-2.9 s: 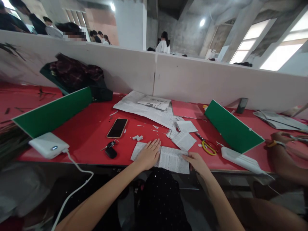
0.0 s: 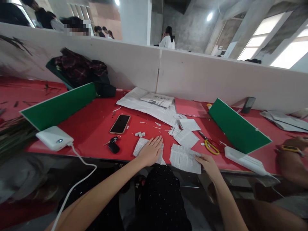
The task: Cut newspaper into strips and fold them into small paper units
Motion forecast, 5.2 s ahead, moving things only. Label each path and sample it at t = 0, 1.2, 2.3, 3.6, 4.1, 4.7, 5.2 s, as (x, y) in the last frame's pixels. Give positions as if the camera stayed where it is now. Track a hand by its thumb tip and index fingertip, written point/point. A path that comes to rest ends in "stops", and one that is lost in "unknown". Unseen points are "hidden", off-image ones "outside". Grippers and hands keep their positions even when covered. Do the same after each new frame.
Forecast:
folded newspaper piece: hidden (147, 148) (145, 149) (161, 144) (168, 139) (167, 142) (163, 140)
rectangular newspaper piece: (185, 159) (195, 133) (191, 127) stops
small yellow and red scissors: (209, 145) (209, 145) (209, 145) (206, 140) (222, 134) (198, 164) (202, 145)
large red and yellow scissors: hidden hidden hidden hidden hidden (287, 93) (243, 119)
right hand: (191, 155)/(189, 157) (204, 136)/(202, 136) (162, 145)/(161, 139) (208, 136)/(208, 135) (225, 133)/(223, 133) (195, 158)/(193, 160) (219, 138)/(217, 138)

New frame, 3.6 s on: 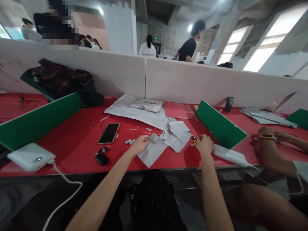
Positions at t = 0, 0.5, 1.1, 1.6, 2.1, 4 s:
folded newspaper piece: (152, 150) (158, 145) (157, 147) (154, 146) (156, 149) (150, 144)
small yellow and red scissors: (195, 141) (208, 134) (190, 165) (192, 147) (192, 147) hidden
large red and yellow scissors: hidden hidden (251, 95) (222, 119) (198, 129) hidden
left hand: (152, 141)/(154, 141) (156, 136)/(158, 134) (157, 139)/(159, 138) (154, 138)/(156, 136) (156, 140)/(158, 139) (153, 136)/(152, 135)
right hand: (197, 137)/(197, 136) (210, 133)/(209, 133) (185, 160)/(183, 162) (205, 138)/(205, 138) (202, 127)/(206, 129) unknown

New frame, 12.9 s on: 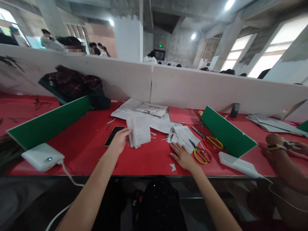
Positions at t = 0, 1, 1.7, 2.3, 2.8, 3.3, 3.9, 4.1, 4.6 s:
folded newspaper piece: (140, 131) (160, 148) (164, 143) (171, 138) (172, 138) (168, 144) (163, 150) (157, 139) (146, 128)
small newspaper piece: hidden hidden hidden (157, 141) (159, 135) (159, 135) (154, 134) stops
left hand: (133, 130)/(134, 130) (157, 145)/(156, 145) (161, 138)/(160, 140) (150, 140)/(150, 135) (156, 139)/(146, 127) (159, 145)/(160, 141) (159, 140)/(160, 138) (152, 135)/(152, 132) (139, 130)/(139, 127)
right hand: (171, 153)/(170, 144) (166, 143)/(167, 141) (169, 141)/(169, 139) (177, 140)/(176, 137) (178, 141)/(178, 138) unknown

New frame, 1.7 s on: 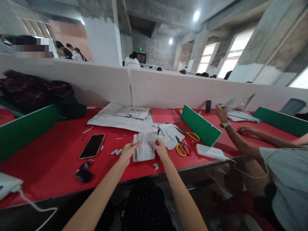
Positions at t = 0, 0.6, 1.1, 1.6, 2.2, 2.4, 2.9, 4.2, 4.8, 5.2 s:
folded newspaper piece: (145, 146) (153, 140) (154, 140) (150, 146) (145, 153) (138, 143) (125, 134) (134, 137) (147, 143) (147, 157)
small newspaper piece: hidden (133, 145) (135, 140) (136, 139) (128, 140) stops
left hand: (142, 142)/(142, 144) (131, 146)/(132, 140) (138, 144)/(127, 133) (142, 149)/(143, 144) (140, 143)/(142, 141) (132, 140)/(133, 137) (119, 137)/(118, 134) (127, 139)/(126, 136) (140, 145)/(139, 143) (139, 155)/(138, 155)
right hand: (150, 143)/(151, 141) (158, 141)/(157, 138) (159, 142)/(159, 139) unknown

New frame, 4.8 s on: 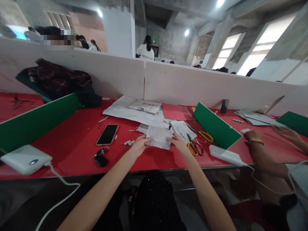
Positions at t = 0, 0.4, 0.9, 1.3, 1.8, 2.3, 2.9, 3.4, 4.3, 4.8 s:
folded newspaper piece: (159, 137) (158, 151) (158, 154) (160, 155) (160, 154) (159, 155) (159, 155) (159, 155) (157, 158) (157, 158)
left hand: (152, 138)/(152, 136) (151, 148)/(150, 147) (144, 150)/(149, 146) (154, 156)/(159, 151) (154, 155)/(158, 150) (151, 155)/(156, 150) (148, 160)/(151, 153) (146, 163)/(150, 156) (145, 162)/(149, 159) (144, 163)/(149, 156)
right hand: (169, 136)/(166, 134) (168, 147)/(165, 146) (172, 154)/(163, 153) (170, 155)/(163, 154) (167, 158)/(164, 154) (166, 161)/(163, 158) (167, 165)/(163, 158) (168, 166)/(166, 160) (173, 165)/(168, 164) (173, 165)/(168, 165)

